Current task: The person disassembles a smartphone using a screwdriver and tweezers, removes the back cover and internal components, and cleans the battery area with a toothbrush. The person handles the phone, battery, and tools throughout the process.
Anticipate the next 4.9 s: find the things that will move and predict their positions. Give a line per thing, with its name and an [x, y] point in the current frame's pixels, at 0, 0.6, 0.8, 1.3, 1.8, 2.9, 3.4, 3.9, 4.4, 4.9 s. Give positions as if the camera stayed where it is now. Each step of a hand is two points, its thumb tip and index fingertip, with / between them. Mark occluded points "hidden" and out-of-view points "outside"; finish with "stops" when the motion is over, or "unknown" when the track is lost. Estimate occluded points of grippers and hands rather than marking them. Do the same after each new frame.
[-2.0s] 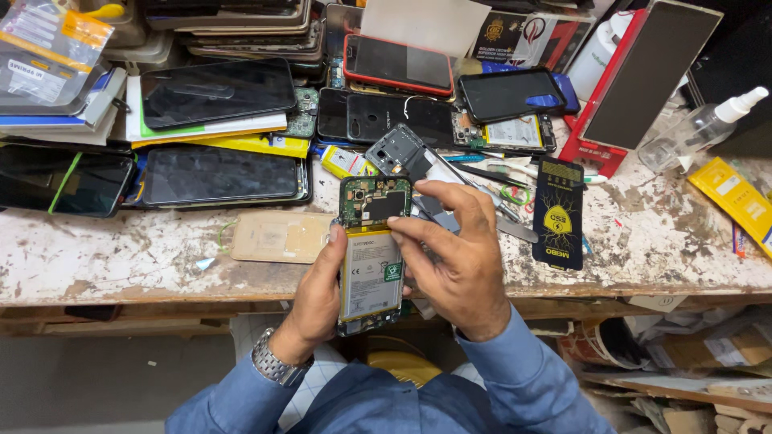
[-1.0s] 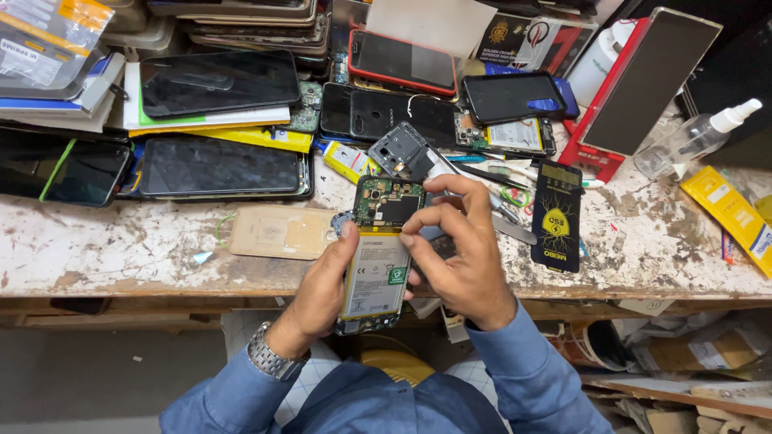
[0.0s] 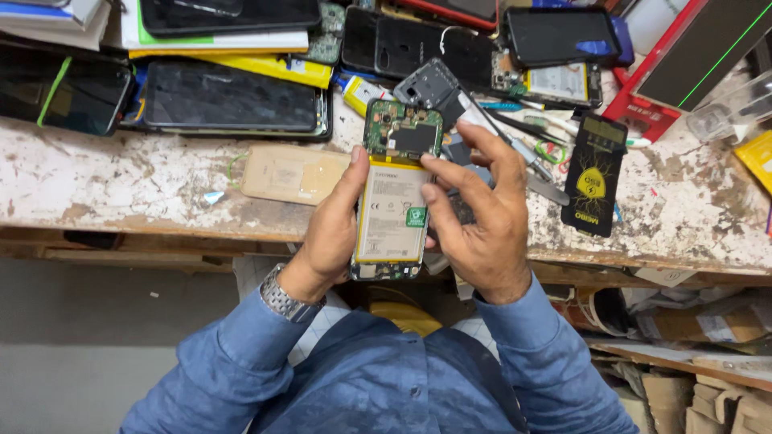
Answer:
opened smartphone with exposed battery: [394, 193] [396, 215] [398, 223] [401, 204] stops
small black bottom board cover: [388, 270] [389, 281] [385, 288] [389, 275] [390, 276] [388, 269] [389, 270] [388, 274] [393, 274] [389, 267]
left hand: [352, 154]/[423, 162] [360, 189]/[391, 186] [358, 192]/[408, 212] [362, 174]/[414, 184] [365, 174]/[414, 181] [373, 172]/[421, 168] [379, 173]/[422, 168] [364, 169]/[423, 178] [373, 174]/[425, 185] [388, 175]/[429, 169]
right hand: [425, 191]/[428, 164] [416, 189]/[420, 172] [416, 197]/[428, 181] [407, 192]/[418, 176] [406, 192]/[413, 170] [405, 185]/[401, 162] [405, 184]/[405, 163] [427, 202]/[451, 166] [421, 198]/[431, 172] [418, 188]/[424, 170]

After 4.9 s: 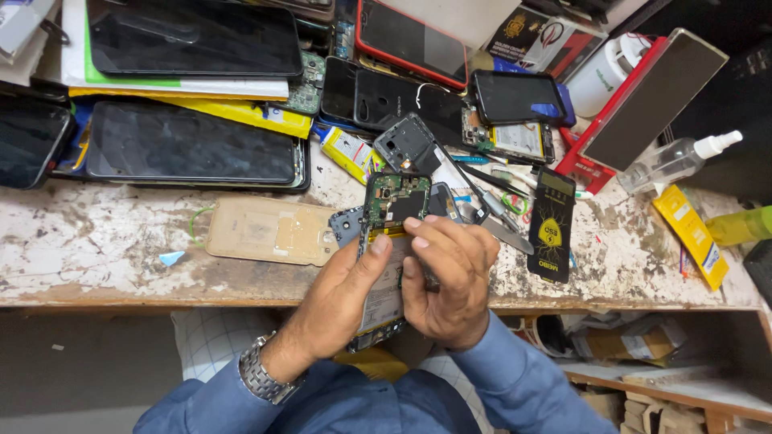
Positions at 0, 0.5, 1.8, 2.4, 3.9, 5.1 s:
opened smartphone with exposed battery: [388, 263] [386, 263] [377, 267] [363, 262] [352, 251] [357, 250]
left hand: [379, 239]/[414, 229] [382, 241]/[414, 233] [365, 243]/[401, 232] [312, 218]/[407, 235] [291, 216]/[390, 216] [308, 216]/[394, 219]
right hand: [408, 251]/[421, 240] [408, 251]/[416, 241] [412, 257]/[411, 238] [436, 311]/[454, 286] [416, 318]/[428, 303] [400, 348]/[406, 336]

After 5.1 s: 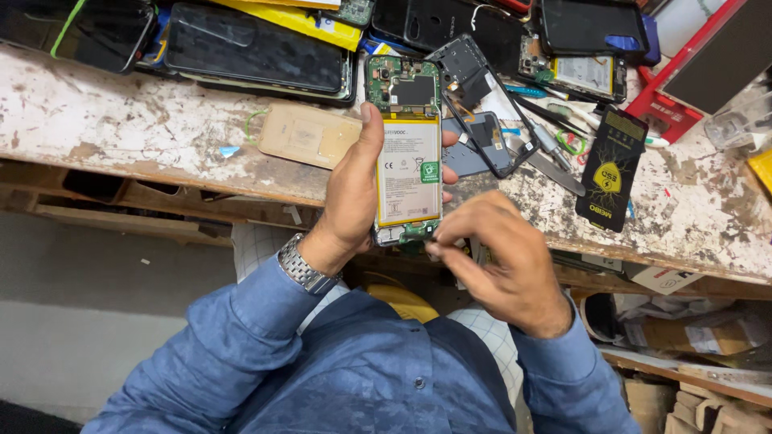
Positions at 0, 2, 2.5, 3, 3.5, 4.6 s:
opened smartphone with exposed battery: [405, 151] [399, 146] [399, 146] [400, 146] [402, 147] [442, 196]
small black bottom board cover: [411, 233] [468, 215] [465, 229] [476, 232] [476, 230] [482, 191]
left hand: [362, 106]/[445, 128] [346, 97]/[433, 106] [346, 99]/[437, 112] [350, 100]/[440, 116] [354, 99]/[443, 121] [462, 201]/[455, 203]
right hand: [439, 249]/[446, 235] [478, 238]/[486, 214] [486, 230]/[498, 226] [495, 234]/[499, 234] [493, 235]/[498, 236] [485, 199]/[495, 197]

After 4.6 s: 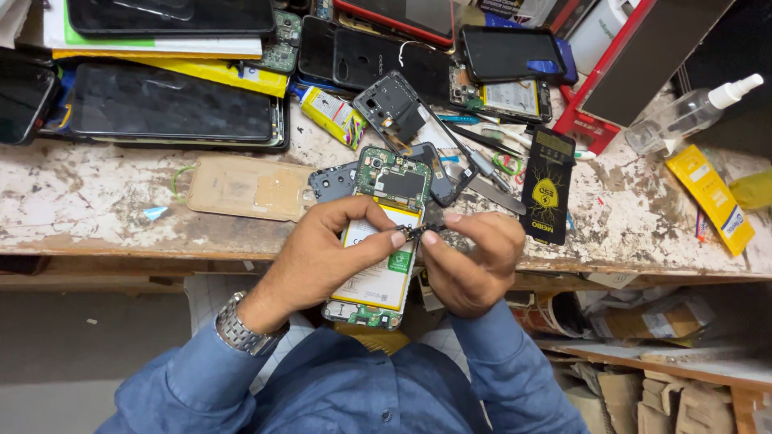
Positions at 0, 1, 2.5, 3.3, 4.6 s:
opened smartphone with exposed battery: [379, 239] [378, 238] [377, 239] [378, 235] [366, 210]
left hand: [398, 242]/[393, 244] [388, 228]/[391, 239] [386, 230]/[393, 237] [392, 231]/[403, 225] [367, 209]/[344, 133]
right hand: [422, 237]/[428, 238] [432, 230]/[449, 217] [433, 231]/[451, 218] [428, 230]/[437, 218] [463, 199]/[478, 181]

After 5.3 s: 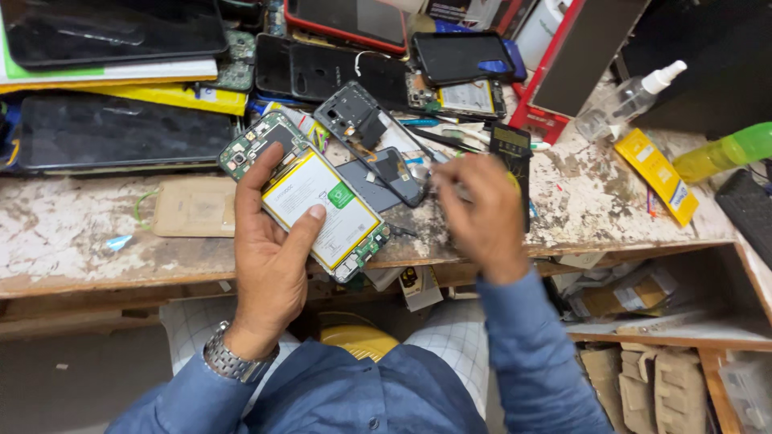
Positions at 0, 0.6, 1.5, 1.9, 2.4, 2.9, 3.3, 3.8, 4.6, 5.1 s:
black tweezers: [446, 141] [439, 139] [489, 218] [456, 276] [436, 274] [436, 276] [434, 278] [428, 279] stops
left hand: [320, 211]/[277, 148] [328, 219]/[285, 147] [328, 225]/[319, 165] stops
right hand: [437, 179]/[438, 173] [456, 144]/[463, 136] [475, 212]/[481, 197] [408, 263]/[424, 257] [390, 260]/[409, 259] [389, 261]/[408, 260] [387, 264]/[406, 263] [385, 264]/[403, 262] [386, 263]/[405, 263] [383, 269]/[401, 268]

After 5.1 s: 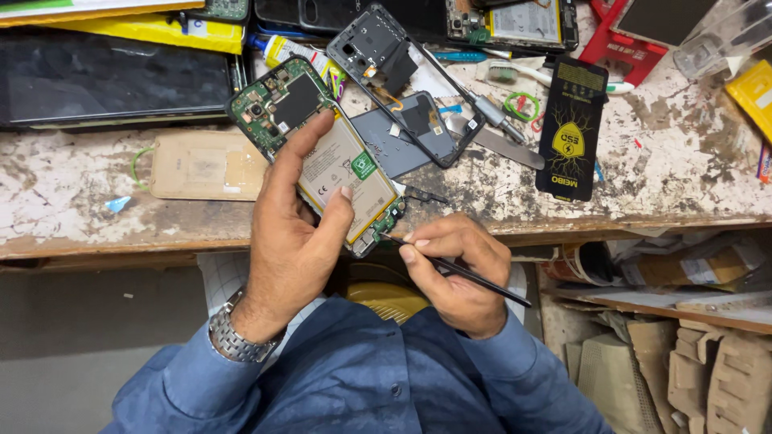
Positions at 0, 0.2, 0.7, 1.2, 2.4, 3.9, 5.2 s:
opened smartphone with exposed battery: [317, 157] [317, 156] [319, 156] [320, 153] [316, 152] [314, 150] [299, 145]
black tweezers: [458, 270] [458, 271] [459, 274] [446, 285] [439, 279] [430, 286] [480, 146]
left hand: [344, 193]/[322, 119] [342, 193]/[322, 118] [341, 192]/[321, 117] [345, 193]/[327, 120] [341, 190]/[331, 124] [340, 191]/[331, 126] [321, 182]/[297, 119]
right hand: [404, 247]/[425, 249] [405, 251]/[426, 253] [402, 257]/[422, 260] [389, 267]/[408, 268] [376, 265]/[390, 266] [370, 265]/[388, 266] [530, 47]/[532, 37]

